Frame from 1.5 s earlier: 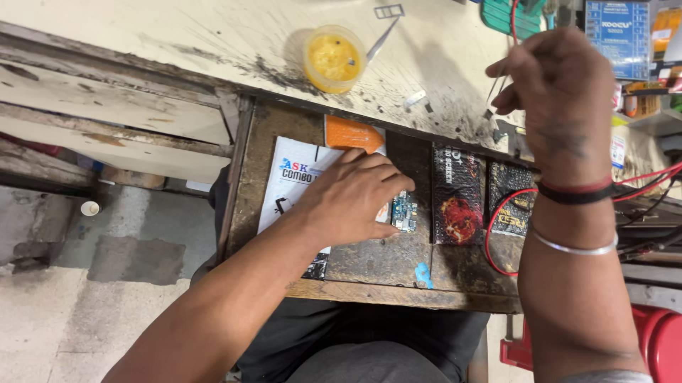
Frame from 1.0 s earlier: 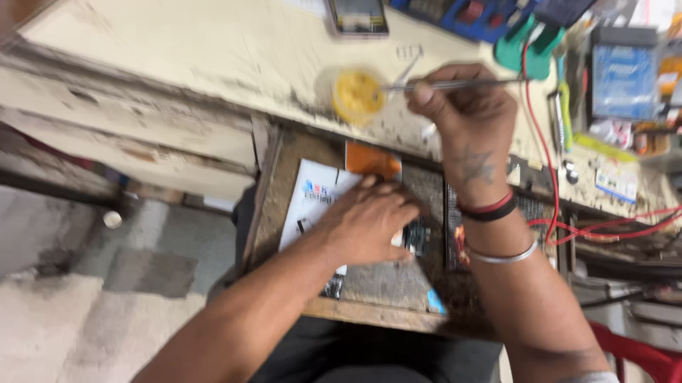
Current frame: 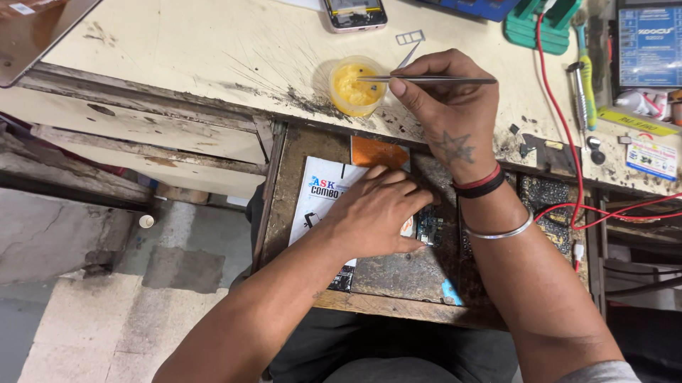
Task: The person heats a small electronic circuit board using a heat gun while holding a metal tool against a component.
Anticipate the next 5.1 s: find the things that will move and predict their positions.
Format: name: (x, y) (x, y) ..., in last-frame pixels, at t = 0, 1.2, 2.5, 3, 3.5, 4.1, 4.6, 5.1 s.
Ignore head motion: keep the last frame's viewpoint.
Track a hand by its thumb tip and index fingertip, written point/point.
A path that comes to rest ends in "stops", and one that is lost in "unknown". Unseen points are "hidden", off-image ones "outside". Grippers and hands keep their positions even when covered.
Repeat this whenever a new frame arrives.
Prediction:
metal tweezers: (428, 79) (431, 79) (525, 270) (502, 265) (496, 261) (489, 250) (484, 253) (481, 252)
left hand: (416, 250)/(425, 200) (413, 250)/(423, 200) (419, 254)/(435, 198) (425, 248)/(441, 195) stops
right hand: (396, 84)/(410, 71) (401, 79)/(418, 69) (501, 261)/(515, 264) (479, 251)/(491, 257) (473, 244)/(483, 249) (466, 234)/(475, 240) (462, 236)/(473, 240) (460, 235)/(470, 239)

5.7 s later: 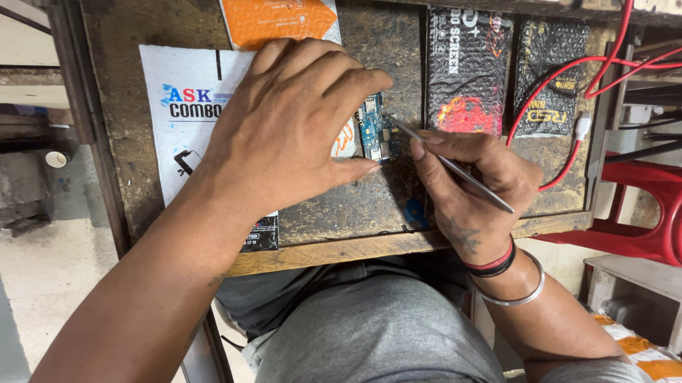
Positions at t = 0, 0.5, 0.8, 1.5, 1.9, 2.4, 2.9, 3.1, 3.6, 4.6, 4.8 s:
metal tweezers: (450, 164) (469, 164) (483, 170) (515, 197) (491, 208) (460, 187) (443, 164) (434, 157) (424, 156) stops
small blue circuit board: (376, 128) (382, 120) (386, 130) (392, 143) (386, 140) (386, 138) (394, 137) stops
left hand: (369, 169)/(382, 77) (376, 168)/(383, 55) (375, 186)/(384, 66) (377, 196)/(394, 80) (371, 192)/(385, 78) (374, 183)/(390, 73) (385, 183)/(397, 72) stops
right hand: (418, 143)/(437, 148) (430, 141)/(439, 133) (442, 145)/(457, 142) (476, 180)/(483, 172) (435, 283)/(467, 178) (470, 203)/(459, 181) (441, 169)/(442, 142) (434, 162)/(435, 136) (427, 162)/(428, 140) stops

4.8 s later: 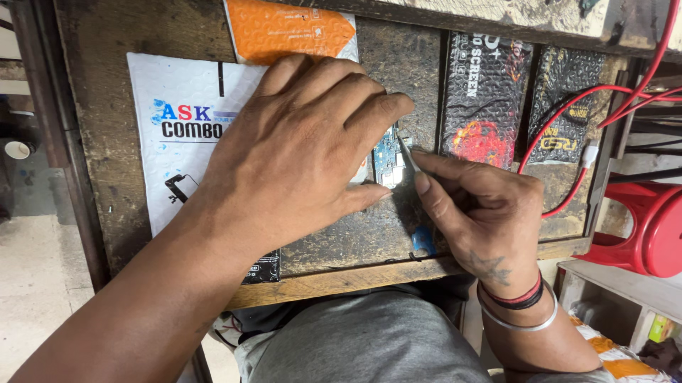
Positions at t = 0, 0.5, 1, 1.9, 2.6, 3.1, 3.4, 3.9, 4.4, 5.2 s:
metal tweezers: (417, 170) (415, 170) (416, 172) (415, 172) (414, 171) (415, 177) (420, 180) (438, 184) (440, 188) (416, 171)
left hand: (380, 196)/(399, 97) (379, 195)/(397, 97) (379, 195)/(398, 97) (377, 197)/(397, 97) (378, 196)/(399, 97) (375, 200)/(396, 104) (379, 200)/(399, 100) (372, 200)/(382, 115) (376, 193)/(372, 114) (374, 144)/(361, 121)
right hand: (420, 180)/(421, 154) (415, 186)/(419, 156) (414, 186)/(418, 155) (413, 183)/(419, 155) (414, 182)/(419, 155) (413, 188)/(418, 162) (419, 192)/(424, 165) (433, 191)/(439, 170) (431, 195)/(444, 167) (419, 184)/(420, 165)

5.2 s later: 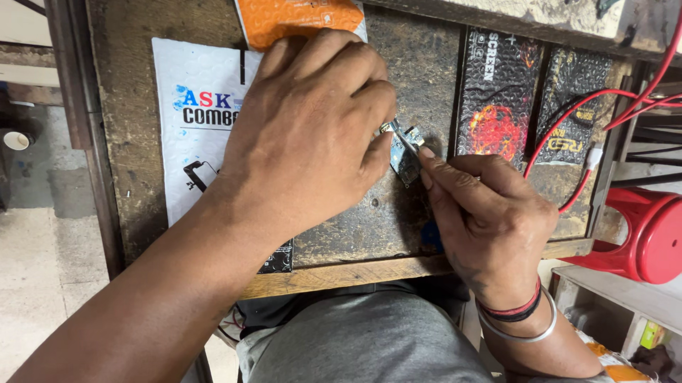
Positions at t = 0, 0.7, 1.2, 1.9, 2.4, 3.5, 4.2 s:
metal tweezers: (426, 161) (420, 160) (419, 161) (421, 163) (434, 169) (468, 140) (469, 163)
small blue circuit board: (403, 151) (402, 152) (403, 151) (405, 152) (404, 150) (403, 127) (410, 134)
left hand: (385, 133)/(373, 111) (379, 130)/(372, 120) (376, 130)/(368, 122) (379, 128)/(372, 120) (377, 134)/(370, 123) (375, 143)/(363, 139) (432, 199)/(452, 161)
right hand: (428, 174)/(430, 154) (431, 180)/(423, 153) (432, 182)/(425, 157) (429, 182)/(424, 156) (444, 185)/(437, 159) (441, 137)/(460, 130) (480, 153)/(457, 142)

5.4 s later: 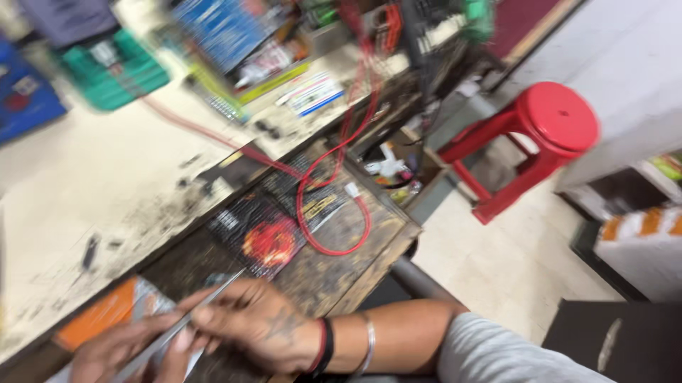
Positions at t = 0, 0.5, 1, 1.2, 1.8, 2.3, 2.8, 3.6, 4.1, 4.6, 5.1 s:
metal tweezers: (181, 322) (154, 323) (133, 324) (107, 323) (77, 342) (82, 345) (80, 351) (95, 350) (107, 349) (105, 353) (104, 355)
small blue circuit board: (217, 279) (217, 279) (218, 297) (206, 293) (187, 306) (195, 309) stops
right hand: (200, 314)/(184, 313) (248, 331)/(237, 324) (236, 329)/(223, 271) (220, 331)/(204, 261) (184, 346)/(152, 290) (201, 345)/(161, 294) (207, 339)/(165, 293) stops

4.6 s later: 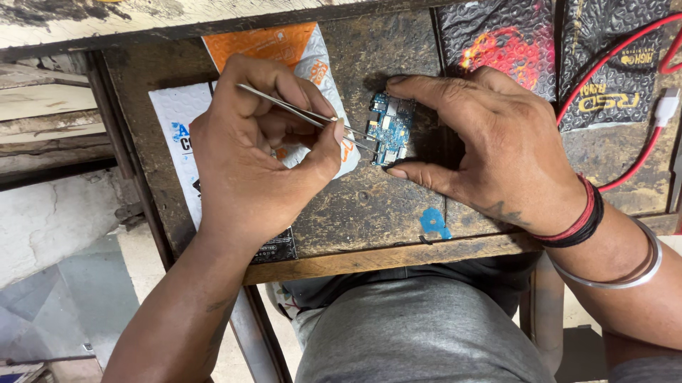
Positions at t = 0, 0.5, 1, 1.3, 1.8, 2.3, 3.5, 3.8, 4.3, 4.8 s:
metal tweezers: (305, 115) (302, 117) (304, 123) (303, 122) (303, 122) (306, 125) (305, 123) (311, 122) (306, 127) (304, 129)
left hand: (340, 129)/(293, 102) (340, 131)/(294, 110) (337, 134)/(291, 113) (335, 132)/(289, 112) (334, 132)/(287, 114) (335, 134)/(292, 111) (334, 125)/(285, 112) (336, 125)/(290, 110) (329, 130)/(283, 110) (329, 134)/(280, 112)

